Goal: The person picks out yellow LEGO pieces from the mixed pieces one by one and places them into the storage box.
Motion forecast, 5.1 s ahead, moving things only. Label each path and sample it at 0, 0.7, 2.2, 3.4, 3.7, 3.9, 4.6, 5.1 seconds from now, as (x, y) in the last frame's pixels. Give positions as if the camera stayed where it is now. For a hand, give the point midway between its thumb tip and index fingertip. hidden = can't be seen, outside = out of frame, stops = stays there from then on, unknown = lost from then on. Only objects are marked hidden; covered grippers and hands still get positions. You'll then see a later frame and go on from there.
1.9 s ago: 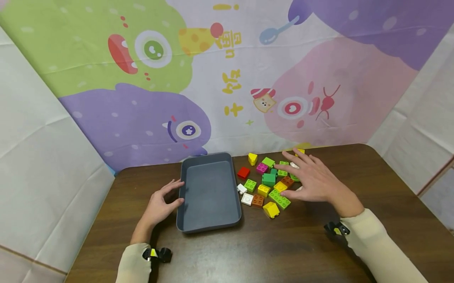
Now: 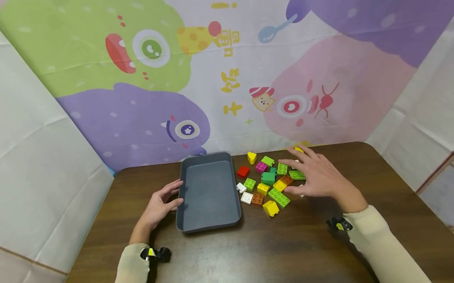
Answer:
right hand: (278, 174) (271, 169) (255, 181) (255, 190) stops

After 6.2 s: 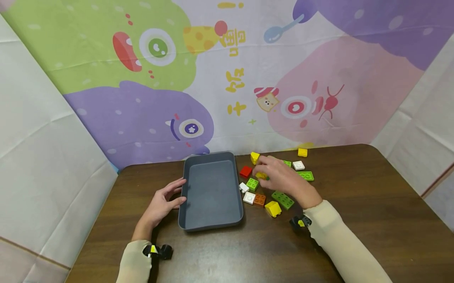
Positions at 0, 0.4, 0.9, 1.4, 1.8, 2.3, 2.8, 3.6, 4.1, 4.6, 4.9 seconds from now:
yellow square LEGO brick: (262, 175) (260, 171) (260, 167) (259, 169) (259, 169) (260, 160) (261, 157) (254, 152) (251, 152) (247, 153) (242, 154)
right hand: (252, 177) (249, 171) (250, 166) (249, 169) (249, 168) (251, 161) (251, 157) (245, 154) (242, 155) (239, 157) (235, 157)

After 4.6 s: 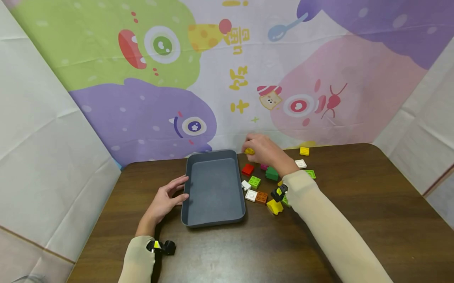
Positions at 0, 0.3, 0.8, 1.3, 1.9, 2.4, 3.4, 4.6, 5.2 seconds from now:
yellow square LEGO brick: (250, 151) (244, 152) (238, 154) (232, 157) (226, 157) (223, 157) (222, 168) (223, 174) (223, 175)
right hand: (242, 155) (238, 155) (231, 157) (227, 160) (220, 160) (217, 160) (218, 171) (219, 178) (218, 179)

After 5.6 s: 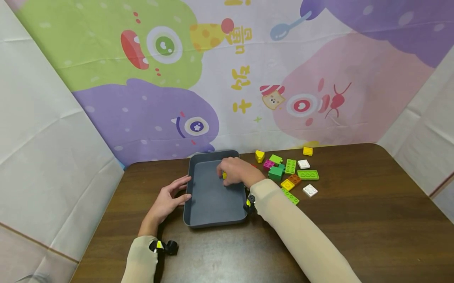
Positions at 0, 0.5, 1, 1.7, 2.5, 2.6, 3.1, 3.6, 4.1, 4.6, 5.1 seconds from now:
right hand: (220, 180) (219, 176) (218, 175) (216, 168) (218, 163) (219, 162) (224, 160) (228, 157) (233, 156) (240, 154) (244, 154)

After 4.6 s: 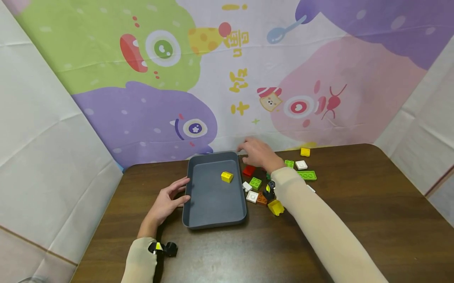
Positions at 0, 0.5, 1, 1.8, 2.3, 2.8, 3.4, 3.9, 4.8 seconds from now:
right hand: (238, 155) (242, 155) (243, 155) (246, 159) (247, 162) (248, 163) (250, 165) stops

